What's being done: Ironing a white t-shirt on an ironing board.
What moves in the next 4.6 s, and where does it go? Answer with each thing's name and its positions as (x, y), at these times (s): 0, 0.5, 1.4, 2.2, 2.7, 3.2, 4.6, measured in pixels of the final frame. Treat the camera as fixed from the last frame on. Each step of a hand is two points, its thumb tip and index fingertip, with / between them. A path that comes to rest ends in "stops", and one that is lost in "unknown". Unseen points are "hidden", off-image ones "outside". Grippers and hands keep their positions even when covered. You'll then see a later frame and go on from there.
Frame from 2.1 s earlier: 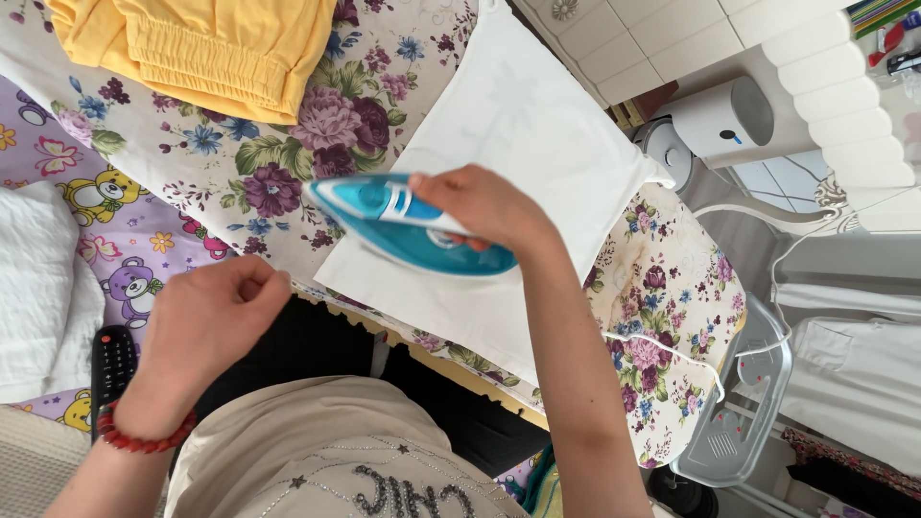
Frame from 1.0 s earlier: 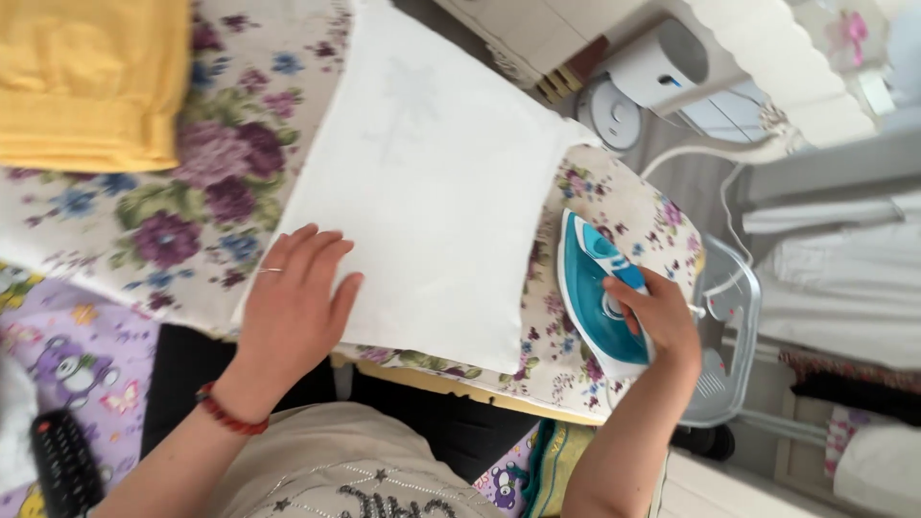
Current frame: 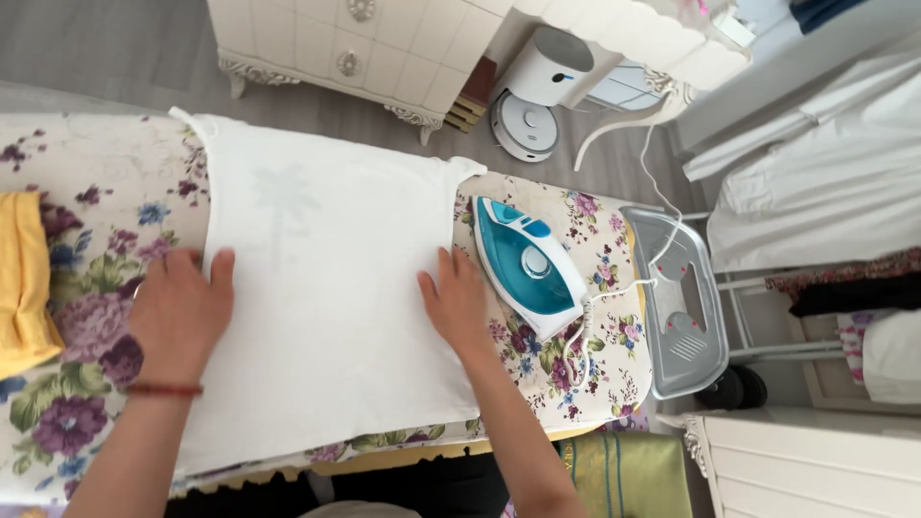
teal and white steam iron: (530, 268) (530, 268) (530, 268) (530, 268) (530, 268) (530, 268) (412, 232)
left hand: (230, 261)/(195, 268) (245, 160)/(225, 170) (300, 222)/(297, 198) (459, 188)/(466, 187) (471, 214)/(460, 172) (478, 313)/(455, 269) (458, 412)/(447, 361)
right hand: (422, 278)/(439, 253) (446, 215)/(443, 214) (420, 324)/(452, 291) (407, 362)/(424, 324) (413, 371)/(441, 331) (536, 263)/(558, 242) (401, 204)/(396, 214)

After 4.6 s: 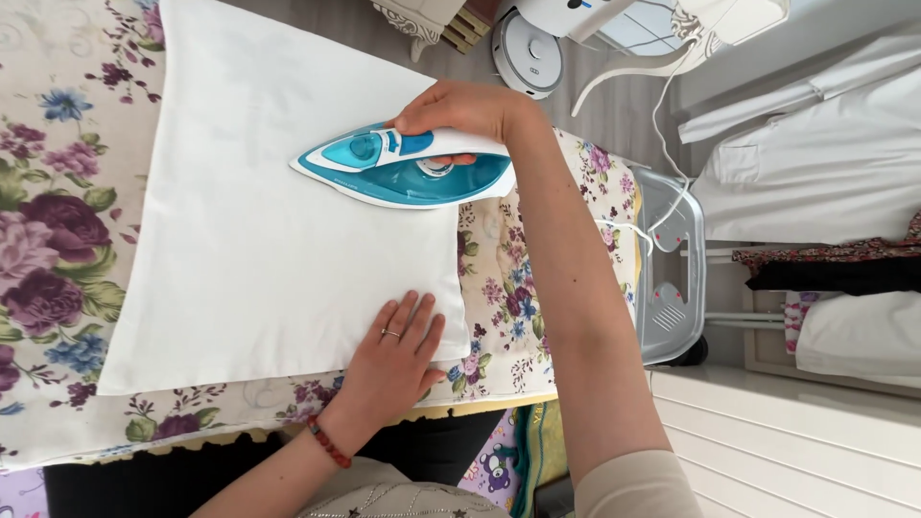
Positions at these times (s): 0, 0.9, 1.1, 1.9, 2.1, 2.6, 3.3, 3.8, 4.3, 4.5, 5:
teal and white steam iron: (409, 164) (401, 181) (398, 176) (406, 208) (395, 193) (398, 213) (394, 235) (387, 203) (395, 245) (407, 256) (409, 281)
left hand: (443, 371)/(435, 316) (446, 379)/(442, 319) (445, 378)/(441, 318) (427, 383)/(433, 365) (425, 380)/(431, 366) (422, 383)/(430, 367) (424, 381)/(430, 368) (425, 378)/(430, 366) (390, 377)/(392, 367) (212, 296)/(196, 286) (164, 294)/(135, 310)
right hand: (400, 128)/(390, 139) (408, 197)/(379, 153) (402, 185)/(381, 144) (401, 210)/(402, 165) (392, 193)/(394, 150) (393, 227)/(384, 177) (402, 254)/(377, 203) (394, 213)/(380, 163) (406, 271)/(374, 220) (410, 297)/(384, 241) (409, 299)/(407, 249)

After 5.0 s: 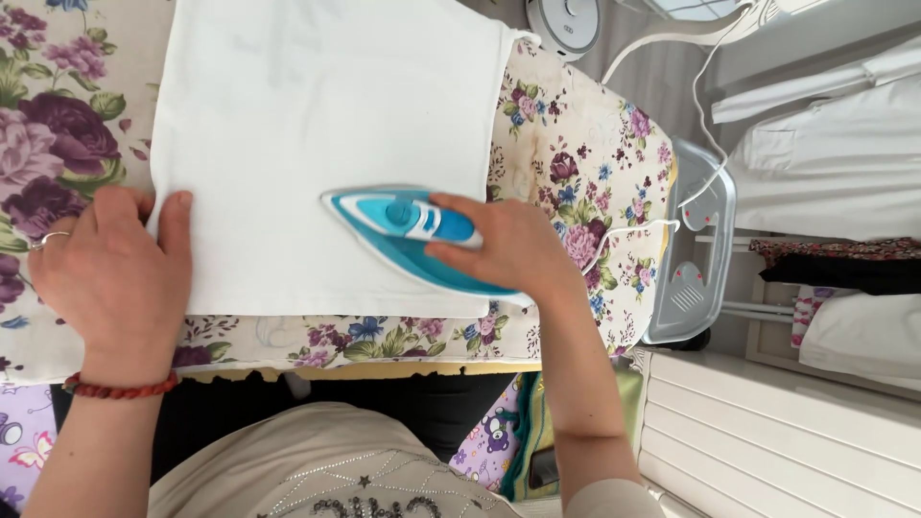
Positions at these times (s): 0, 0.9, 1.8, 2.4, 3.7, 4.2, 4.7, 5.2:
teal and white steam iron: (429, 239) (440, 265) (383, 284) (403, 280) (410, 196) (329, 224) (396, 191) (429, 260)
left hand: (173, 224)/(141, 237) (167, 224)/(142, 229) (154, 216)/(120, 233) (142, 217)/(131, 243) (202, 245)/(186, 240) (372, 350)/(366, 319) (283, 337)/(294, 329) (270, 245)/(209, 184)
right hand: (429, 256)/(432, 204) (438, 299)/(420, 243) (383, 327)/(372, 265) (406, 299)/(405, 250) (394, 203)/(419, 168) (316, 252)/(326, 191) (395, 209)/(400, 161) (430, 297)/(424, 244)

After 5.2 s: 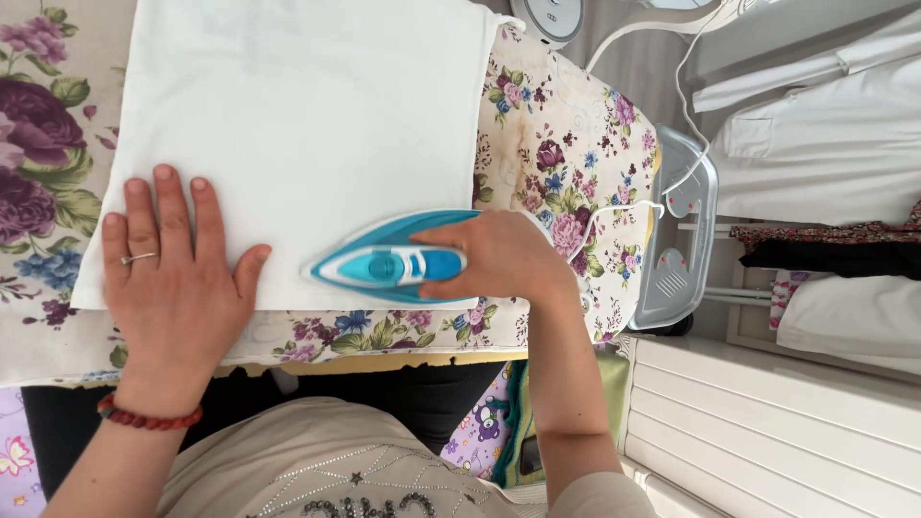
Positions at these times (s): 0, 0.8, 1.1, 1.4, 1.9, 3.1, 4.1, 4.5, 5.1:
teal and white steam iron: (422, 258) (344, 248) (264, 242) (201, 222) (204, 235) (603, 206) stops
white t-shirt: (295, 144) (295, 144) (295, 144) (295, 144) (295, 144) (295, 144) (332, 221) (326, 226) (329, 208)
left hand: (260, 243)/(196, 180) (131, 269)/(101, 304) (141, 292)/(108, 308) (139, 302)/(116, 313) (135, 299)/(110, 309) (120, 260)/(87, 272) (160, 386)/(105, 406) (174, 403)/(106, 391) (281, 353)/(282, 313)
right hand: (423, 295)/(417, 242) (343, 278)/(352, 217) (264, 278)/(276, 209) (206, 240)/(220, 171) (209, 262)/(220, 197) (597, 183)/(628, 169) (462, 393)/(452, 365) (443, 392)/(441, 371) (378, 374)/(372, 333)

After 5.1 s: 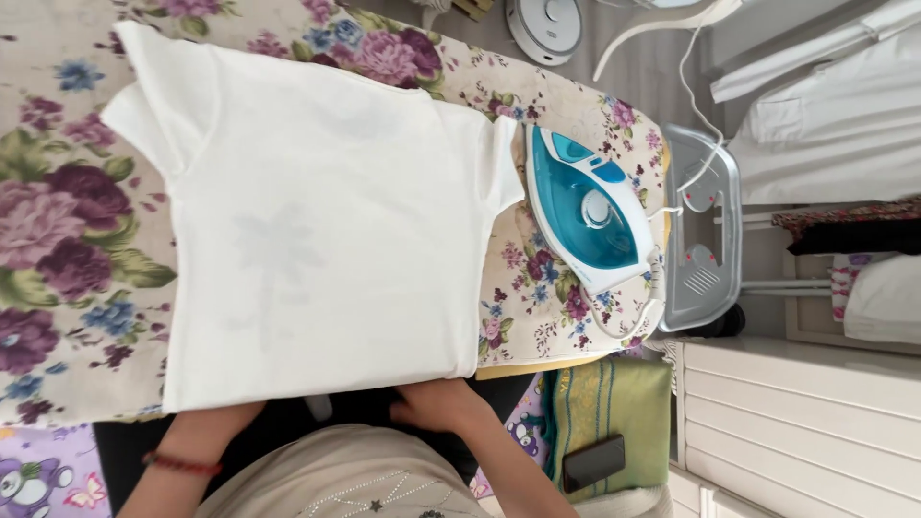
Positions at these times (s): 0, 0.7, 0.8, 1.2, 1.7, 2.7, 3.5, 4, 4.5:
white t-shirt: (328, 245) (330, 233) (323, 226) (317, 244) (319, 274) (330, 247) (374, 233) (390, 218) (369, 214)
left hand: (300, 386)/(298, 349) (222, 277)/(168, 259) (198, 293)/(162, 299) (203, 337)/(157, 345) (185, 420)/(143, 402) (448, 226)/(444, 193) (467, 125)/(446, 117) (471, 132)/(447, 114) (509, 242)/(509, 227)
right hand: (394, 397)/(384, 358) (433, 266)/(467, 221) (434, 269)/(465, 223) (451, 313)/(486, 279) (483, 367)/(492, 356) (536, 166)/(561, 142) (539, 172)/(539, 177) (537, 187)/(563, 169) (511, 258)/(531, 234)

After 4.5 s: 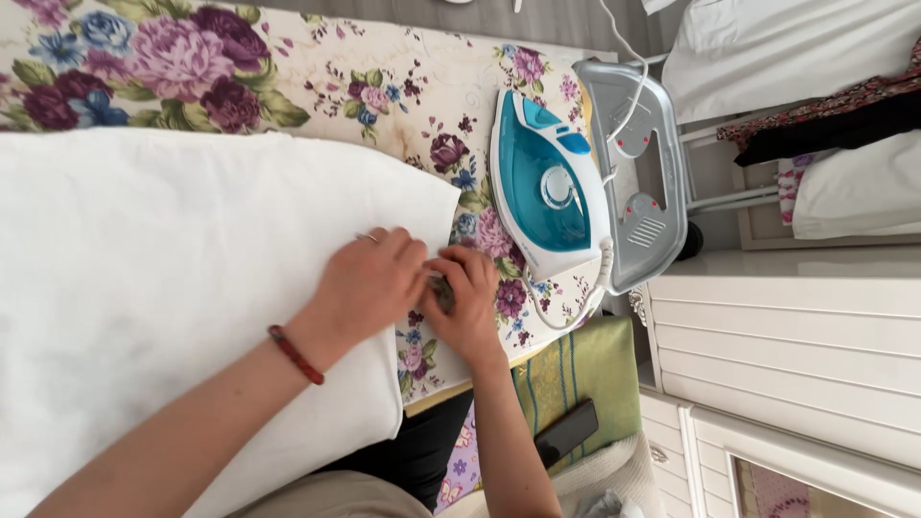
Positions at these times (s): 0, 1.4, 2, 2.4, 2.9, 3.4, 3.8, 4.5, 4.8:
teal and white steam iron: (548, 184) (548, 184) (548, 184) (548, 184) (548, 184) (548, 184) (496, 242) (395, 244) (395, 240)
white t-shirt: (209, 302) (179, 316) (179, 316) (179, 316) (179, 316) (179, 316) (179, 316) (161, 349) (171, 334)
left hand: (412, 271)/(407, 254) (391, 293)/(383, 264) (398, 286)/(383, 272) (346, 149)/(319, 136) (394, 198)/(392, 158) (417, 228)/(398, 155) (368, 176)/(366, 147) (305, 155)/(282, 150) (300, 148)/(279, 146)
right hand: (422, 284)/(438, 253) (413, 206)/(417, 187) (398, 204)/(394, 176) (382, 204)/(388, 161) (392, 208)/(414, 165) (555, 157)/(590, 135) (516, 215)/(521, 214) (422, 162)/(408, 180) (431, 157)/(406, 186)

